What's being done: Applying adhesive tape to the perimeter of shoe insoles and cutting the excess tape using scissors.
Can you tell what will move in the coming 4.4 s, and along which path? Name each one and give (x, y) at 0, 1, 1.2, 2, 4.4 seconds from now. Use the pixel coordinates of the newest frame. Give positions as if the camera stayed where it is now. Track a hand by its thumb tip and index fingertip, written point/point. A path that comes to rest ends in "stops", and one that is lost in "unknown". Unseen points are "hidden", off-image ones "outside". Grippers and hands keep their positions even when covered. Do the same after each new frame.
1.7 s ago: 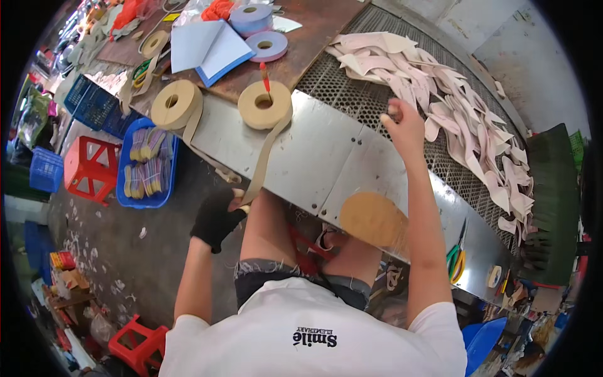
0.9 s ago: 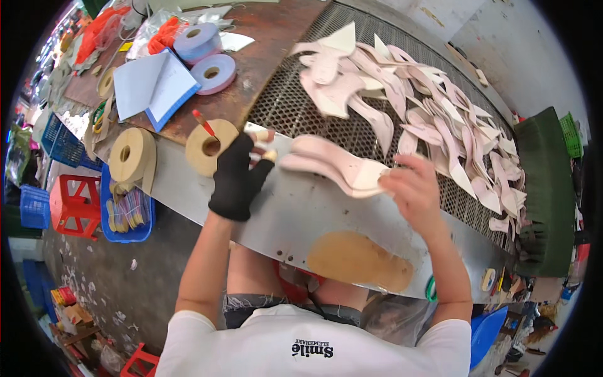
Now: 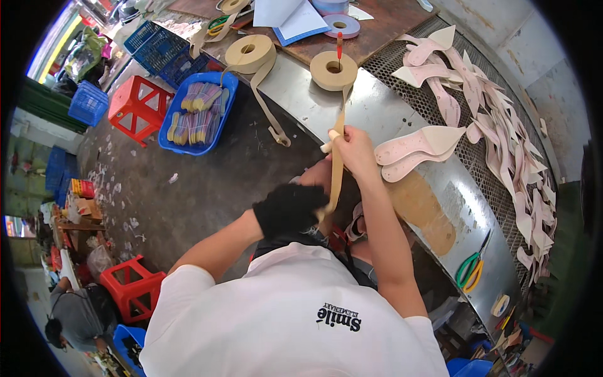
green and orange scissors: (472, 267) (472, 267) (472, 267) (472, 267) (394, 279)
beige tape roll: (334, 70) (336, 77) (329, 72) (340, 76) (344, 81)
long beige tape strip: (336, 170) (371, 189) (364, 233) (392, 234) (385, 253)
left hand: (316, 218)/(316, 205) (339, 256)/(348, 246) (361, 188)/(371, 189) (376, 164)/(389, 171) (390, 224)/(390, 226)
right hand: (332, 134)/(329, 136) (368, 228)/(365, 229) (369, 290)/(364, 285) (404, 304)/(399, 305) (385, 285)/(400, 279)

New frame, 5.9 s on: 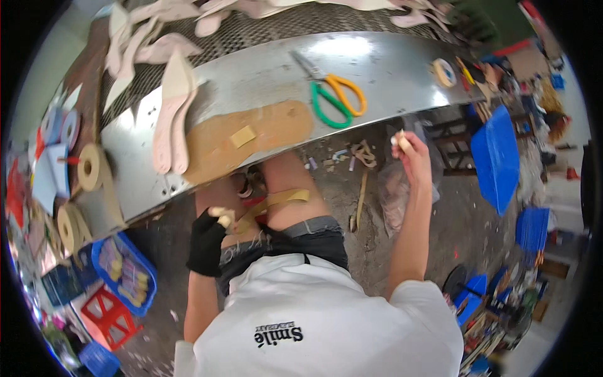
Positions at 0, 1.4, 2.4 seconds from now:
long beige tape strip: (269, 203) (232, 214) (309, 165)
left hand: (227, 218)/(230, 213) (207, 201)/(209, 195) (310, 204)/(309, 184)
right hand: (399, 138)/(395, 135) (371, 160)/(375, 154) unknown

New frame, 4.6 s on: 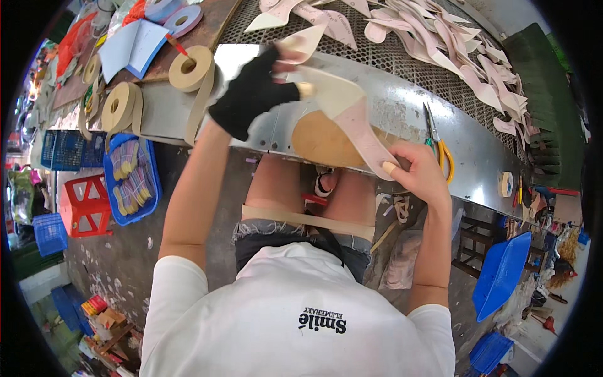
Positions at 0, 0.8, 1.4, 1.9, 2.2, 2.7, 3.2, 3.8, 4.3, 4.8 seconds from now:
pink insole with cream pointed toe: (345, 111) (349, 127) (342, 123) (341, 123) (337, 122) (346, 126) (345, 127) (346, 123) (343, 121) (349, 128)
pink insole with cream pointed toe: (300, 45) (278, 59) stops
long beige tape strip: (316, 221) (366, 228) (364, 221) (363, 220) (362, 221) (366, 222) stops
left hand: (298, 84)/(296, 57) (324, 93)/(330, 76) (324, 113)/(326, 92) (325, 109)/(327, 95) (325, 107)/(328, 89) (327, 110)/(335, 102) (325, 118)/(326, 108) (332, 117)/(338, 92) (327, 115)/(340, 98) (328, 116)/(341, 110)
right hand: (387, 166)/(385, 158) (399, 140)/(397, 138) (355, 115)/(353, 111) (350, 110)/(347, 102) (351, 112)/(351, 102) (349, 112)/(348, 105) (346, 117)/(345, 110) (359, 114)/(356, 105) (348, 127)/(352, 110) (367, 123)/(366, 120)

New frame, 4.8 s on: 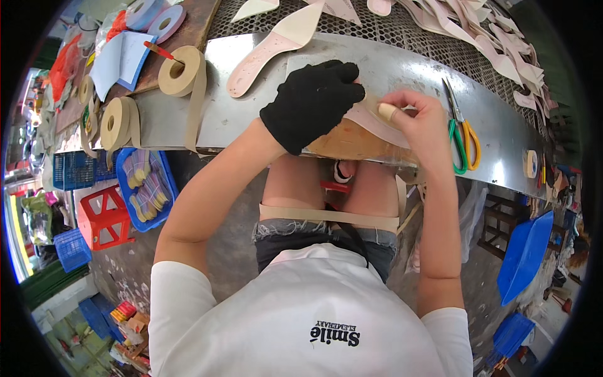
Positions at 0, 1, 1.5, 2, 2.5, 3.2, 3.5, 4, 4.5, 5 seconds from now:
pink insole with cream pointed toe: (366, 117) (389, 134) (399, 142) (379, 177) (363, 159) (361, 150) (403, 144) (344, 154) (342, 159) (317, 136)
long beige tape strip: (394, 221) (397, 220) (399, 223) (438, 203) (406, 156) (377, 125) (420, 119) (379, 141) (385, 153) (337, 102)
left hand: (340, 104)/(354, 97) (371, 122)/(381, 108) (380, 138)/(385, 129) (368, 189)/(344, 178) (372, 129)/(382, 126) (357, 81)/(369, 77) (323, 72)/(379, 94) (356, 101)/(379, 109) (342, 104)/(367, 117) (279, 97)/(318, 94)
right hand: (385, 109)/(384, 105) (414, 135)/(411, 127) (413, 148)/(414, 140) (458, 150)/(455, 158) (414, 169)/(413, 170) (389, 147)/(389, 141) (415, 129)/(415, 129) (393, 159)/(391, 145) (423, 145)/(420, 126) (440, 162)/(445, 144)

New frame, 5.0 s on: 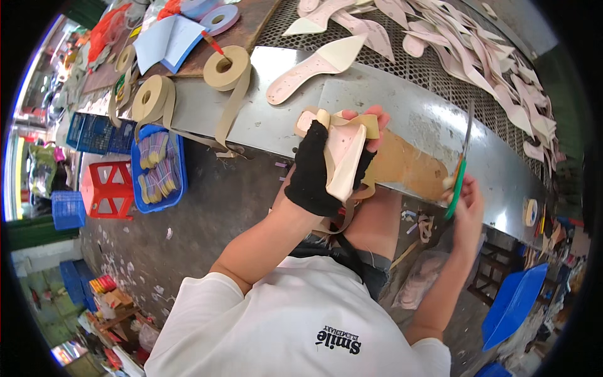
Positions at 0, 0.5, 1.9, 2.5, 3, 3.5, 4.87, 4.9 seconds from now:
pink insole with cream pointed toe: (343, 151) (350, 149) (395, 186) (399, 192) (434, 216) (424, 183) (437, 168) (440, 168)
green and orange scissors: (460, 174) (379, 205) (431, 170) stops
long beige tape strip: (363, 127) (372, 122) (315, 225) (315, 225) (315, 225) (315, 225) hidden hidden
left hand: (318, 110)/(351, 115) (323, 111)/(353, 112) (392, 174)/(390, 170) (389, 192)/(383, 184) (395, 209)/(399, 216) (392, 168)/(403, 150) (398, 198)/(400, 176) (400, 199)/(402, 176)
right hand: (445, 196)/(452, 181) (357, 211)/(379, 203) (402, 177)/(409, 188) (415, 135)/(424, 131) (444, 144)/(435, 142) (430, 161)/(428, 166) (440, 136)/(459, 114) (437, 135)/(463, 112)

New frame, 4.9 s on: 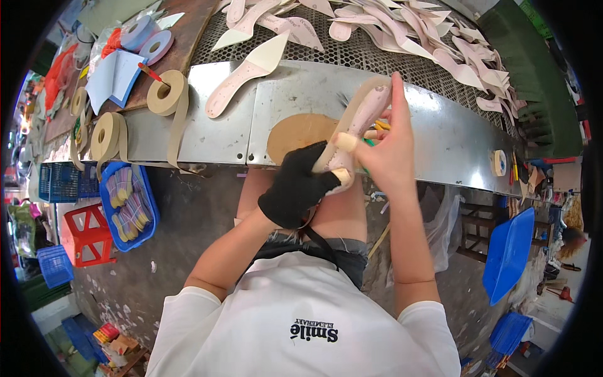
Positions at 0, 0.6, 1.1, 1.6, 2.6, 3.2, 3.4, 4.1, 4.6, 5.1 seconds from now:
pink insole with cream pointed toe: (353, 132) (347, 135) (462, 138) (434, 132) stops
long beige tape strip: hidden hidden (332, 206) (341, 216) (365, 131) (352, 112) (348, 117) (345, 108) (337, 106) (348, 105)
left hand: (343, 176)/(343, 155) (326, 150)/(334, 136) (370, 234)/(371, 233) (381, 254)/(393, 245) (359, 151)/(360, 130) (329, 150)/(333, 130) (333, 150)/(335, 132) (334, 135)/(332, 120) (329, 129)/(328, 115) (332, 129)/(334, 113)
right hand: (367, 107)/(389, 79) (359, 174)/(368, 158) (440, 153)/(442, 145) (468, 162)/(474, 150) (415, 134)/(411, 118) (359, 127)/(364, 118) (355, 130)/(360, 126) (349, 130)/(354, 124) (343, 131)/(350, 126) (345, 125)/(352, 121)

